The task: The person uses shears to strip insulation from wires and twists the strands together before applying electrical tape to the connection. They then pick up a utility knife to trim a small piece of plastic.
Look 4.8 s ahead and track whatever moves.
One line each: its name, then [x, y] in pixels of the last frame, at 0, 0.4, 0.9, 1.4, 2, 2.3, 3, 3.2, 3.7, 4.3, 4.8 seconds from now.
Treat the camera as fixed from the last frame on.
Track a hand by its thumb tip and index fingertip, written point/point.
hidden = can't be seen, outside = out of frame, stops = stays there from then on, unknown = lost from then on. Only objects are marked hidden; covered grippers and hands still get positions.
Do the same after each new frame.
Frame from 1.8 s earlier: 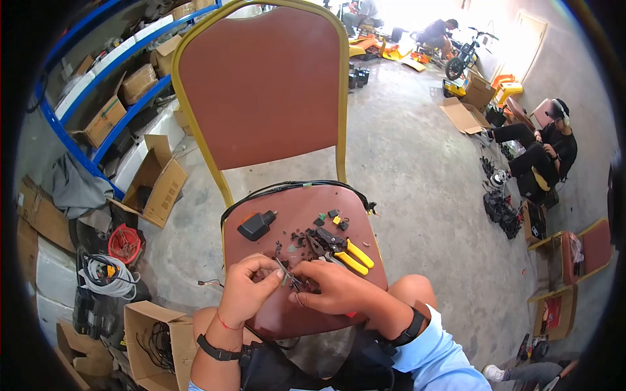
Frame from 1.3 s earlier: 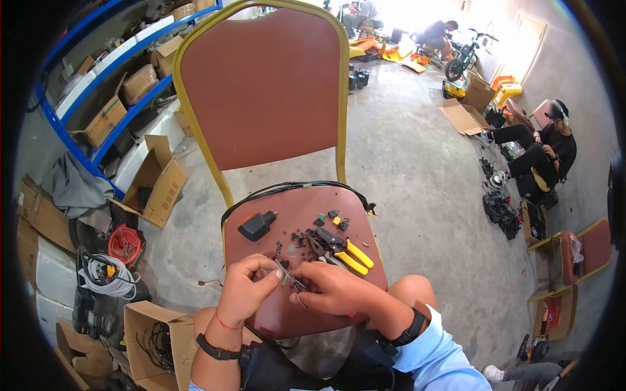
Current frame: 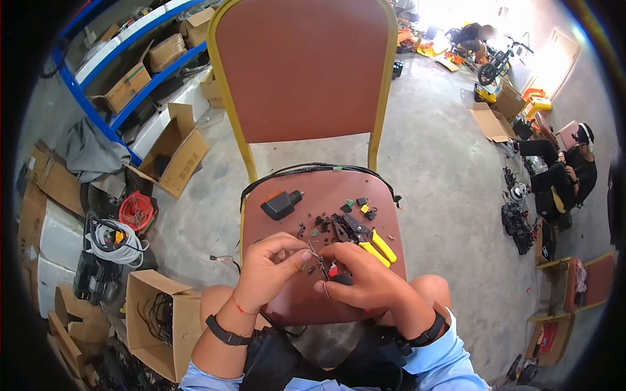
right hand: [321, 286]/[323, 257] [325, 285]/[325, 256] [325, 285]/[326, 262] [324, 284]/[330, 267] [324, 277]/[329, 253] [322, 283]/[324, 259] [323, 280]/[325, 259] [322, 279]/[324, 260] [319, 281]/[322, 261] [320, 280]/[328, 265] [321, 275]/[325, 257]

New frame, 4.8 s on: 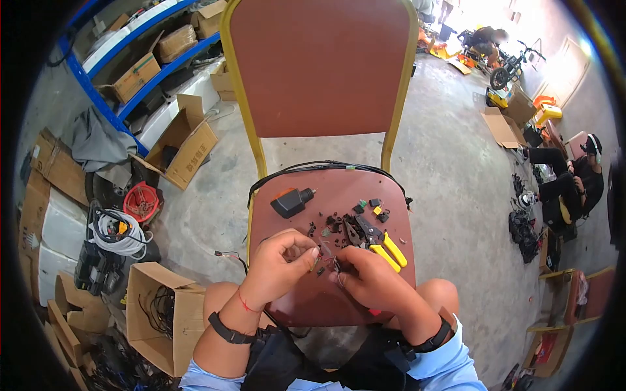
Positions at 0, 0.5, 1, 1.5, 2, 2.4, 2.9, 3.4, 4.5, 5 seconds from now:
small metal scissors: [335, 262] [331, 261] [332, 262] [334, 264] [336, 259] [334, 261] [336, 262] [337, 273] [335, 278] [341, 276]
tiny dark plastic piece: [320, 249] [322, 249] [322, 251] [322, 252] [323, 252] [325, 250] [325, 254] [320, 256] [322, 261] [324, 261]
left hand: [315, 252]/[314, 252] [320, 253]/[319, 248] [320, 254]/[319, 251] [320, 256]/[318, 254] [318, 254]/[318, 252] [322, 254]/[319, 247] [321, 257]/[325, 251] [316, 261]/[317, 248] [318, 265]/[319, 251] [319, 267]/[322, 255]
right hand: [333, 279]/[337, 260] [331, 283]/[335, 256] [333, 282]/[336, 258] [332, 283]/[341, 265] [331, 278]/[338, 257] [332, 287]/[336, 260] [333, 286]/[338, 256] [333, 299]/[333, 269] [337, 306]/[335, 279] [345, 299]/[344, 273]

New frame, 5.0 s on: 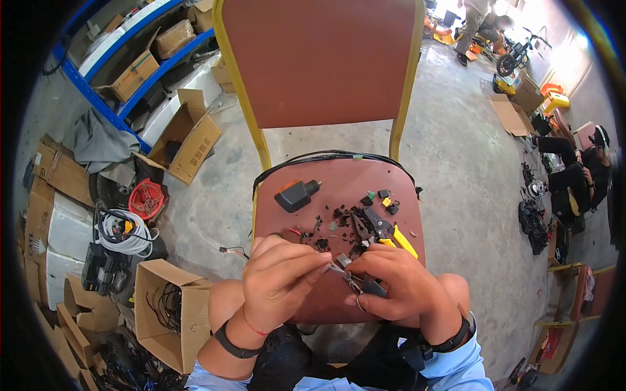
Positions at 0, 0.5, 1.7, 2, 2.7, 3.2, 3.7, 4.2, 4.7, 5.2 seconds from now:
small metal scissors: [348, 277] [348, 274] [347, 274] [346, 271] [356, 245] [368, 245] [364, 238] [340, 239] [377, 219] [372, 233]
left hand: [325, 268]/[327, 256] [320, 268]/[328, 256] [323, 265]/[320, 256] [327, 270]/[325, 261] [323, 246]/[320, 242] [335, 243]/[342, 237] [332, 226]/[331, 223] [338, 237]/[331, 214] [316, 244]/[308, 242] [332, 259]/[327, 251]
right hand: [352, 301]/[352, 273] [354, 297]/[355, 269] [352, 296]/[350, 270] [347, 293]/[348, 263] [362, 265]/[367, 253] [370, 264]/[380, 254] [369, 256]/[376, 236] [356, 249]/[349, 225] [379, 242]/[384, 212] [375, 257]/[381, 230]

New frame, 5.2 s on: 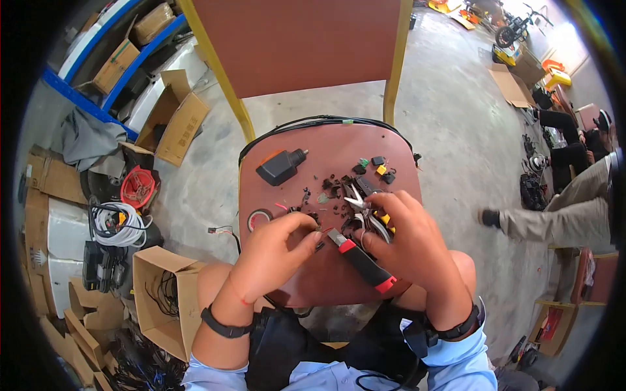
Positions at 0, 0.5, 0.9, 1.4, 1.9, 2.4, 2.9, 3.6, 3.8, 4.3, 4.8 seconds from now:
small metal scissors: [364, 207] [340, 243] [338, 243] [340, 239] [341, 238] [339, 240] [337, 236] [333, 234] [333, 236] [335, 243] [343, 238]
small green circuit board piece: [312, 239] [319, 235] [318, 241] [322, 242] [323, 241] [320, 240] [317, 235] [309, 241] [306, 242] [300, 246] [301, 252]
left hand: [319, 238]/[313, 228] [314, 247]/[318, 228] [312, 249]/[317, 229] [318, 252]/[323, 230] [317, 251]/[325, 232] [312, 249]/[320, 233] [312, 244]/[318, 228] [311, 240]/[308, 226] [305, 238]/[311, 225] [288, 231]/[312, 235] [291, 228]/[319, 248]
right hand: [368, 234]/[374, 203] [348, 272]/[343, 235] [347, 272]/[341, 234] [347, 271]/[341, 231] [346, 272]/[341, 233] [344, 270]/[344, 235] [342, 264]/[347, 238] [342, 260]/[346, 238] [343, 260]/[345, 238] [344, 264]/[341, 240] [362, 251]/[351, 227]

